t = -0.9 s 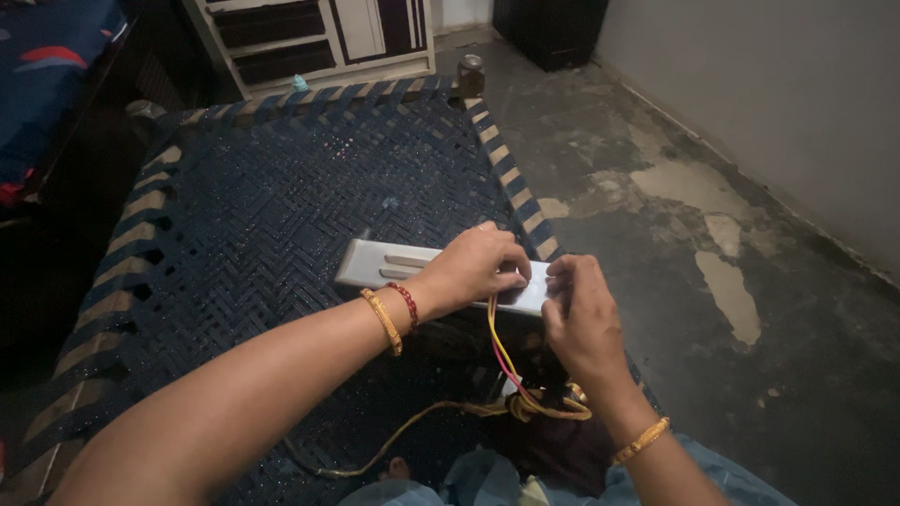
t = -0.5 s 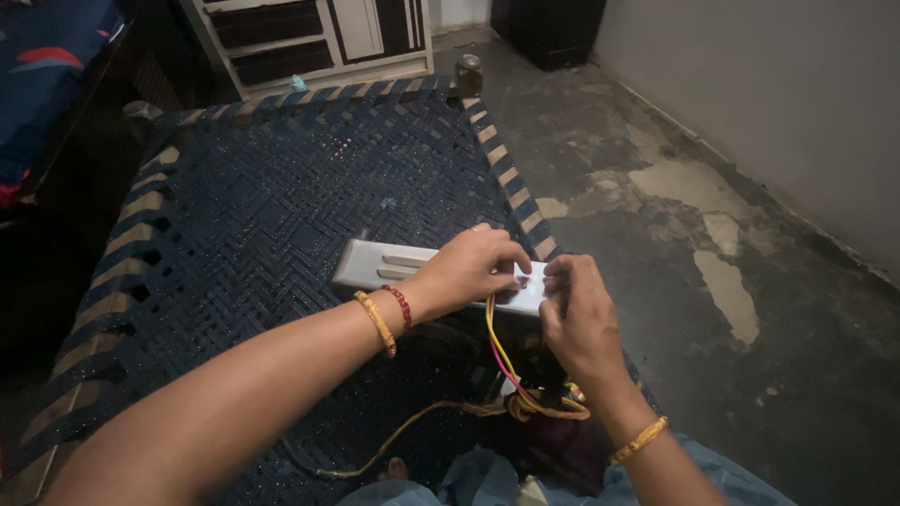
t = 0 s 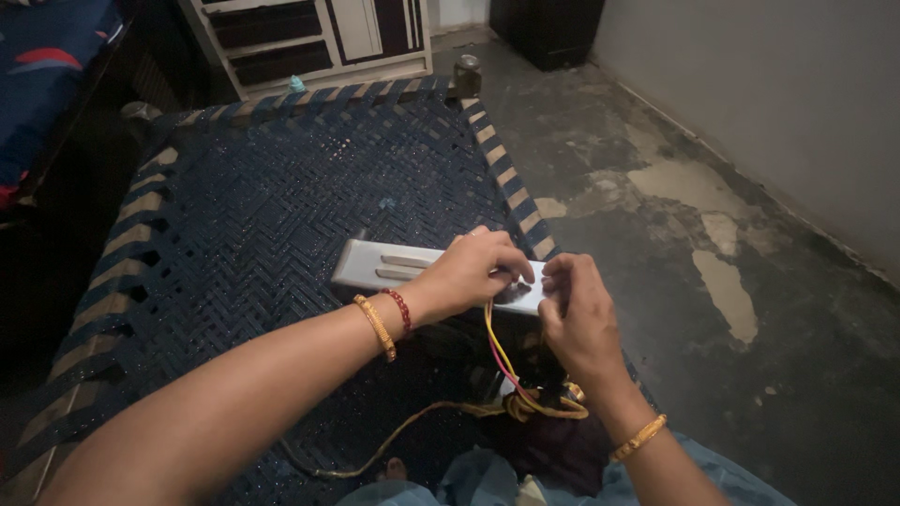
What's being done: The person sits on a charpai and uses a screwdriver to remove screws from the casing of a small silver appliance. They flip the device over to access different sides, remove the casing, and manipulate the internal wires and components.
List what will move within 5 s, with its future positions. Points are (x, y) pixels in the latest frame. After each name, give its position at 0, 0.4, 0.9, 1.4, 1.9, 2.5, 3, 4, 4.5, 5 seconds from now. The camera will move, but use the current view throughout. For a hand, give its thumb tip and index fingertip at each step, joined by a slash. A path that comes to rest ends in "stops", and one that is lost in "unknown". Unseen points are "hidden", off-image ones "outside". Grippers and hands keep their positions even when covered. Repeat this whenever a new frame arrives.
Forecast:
silver appliance with wires: (450, 309) (450, 310) (455, 306) (455, 308) (451, 309) (450, 312) (453, 309) (464, 299) (468, 295) (461, 297)
dark maroon cloth: (555, 447) (555, 447) (555, 447) (555, 447) (555, 447) (555, 447) (555, 447) (555, 447) (563, 442) (626, 426)
left hand: (513, 281)/(526, 281) (518, 291)/(515, 284) (467, 226)/(466, 223) (457, 268)/(463, 263) (491, 291)/(497, 282) (511, 286)/(508, 282) (516, 294)/(513, 290) (471, 328)/(491, 244) (470, 321)/(490, 241) (469, 319)/(487, 240)
right hand: (549, 295)/(554, 271) (548, 297)/(554, 271) (546, 302)/(551, 282) (520, 335)/(533, 311) (520, 340)/(547, 301) (519, 341)/(544, 304) (519, 338)/(542, 302) (620, 369)/(609, 375) (586, 433)/(595, 403) (629, 383)/(621, 381)

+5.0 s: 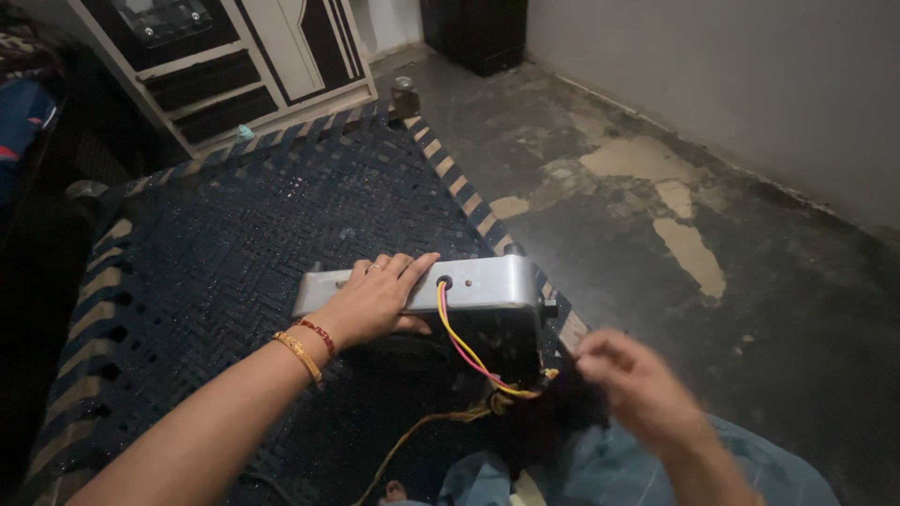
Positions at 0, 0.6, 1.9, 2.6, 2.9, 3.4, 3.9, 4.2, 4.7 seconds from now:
silver appliance with wires: (419, 312) (423, 322) (414, 332) (409, 331) (412, 329) stops
dark maroon cloth: (560, 410) (527, 345) (439, 309) (422, 300) (403, 315) (392, 317) (420, 322) (407, 326) (423, 315)
left hand: (431, 332)/(434, 252) (426, 347)/(418, 269) (435, 351)/(399, 285) (433, 348)/(398, 290) (431, 347)/(399, 282) stops
right hand: (590, 365)/(583, 364) (496, 223)/(494, 198) (488, 315)/(472, 277) (496, 318)/(480, 284) (493, 319)/(475, 292) (496, 308)/(467, 287) (529, 283)/(499, 254) (515, 296)/(483, 275) (535, 269)/(499, 241)

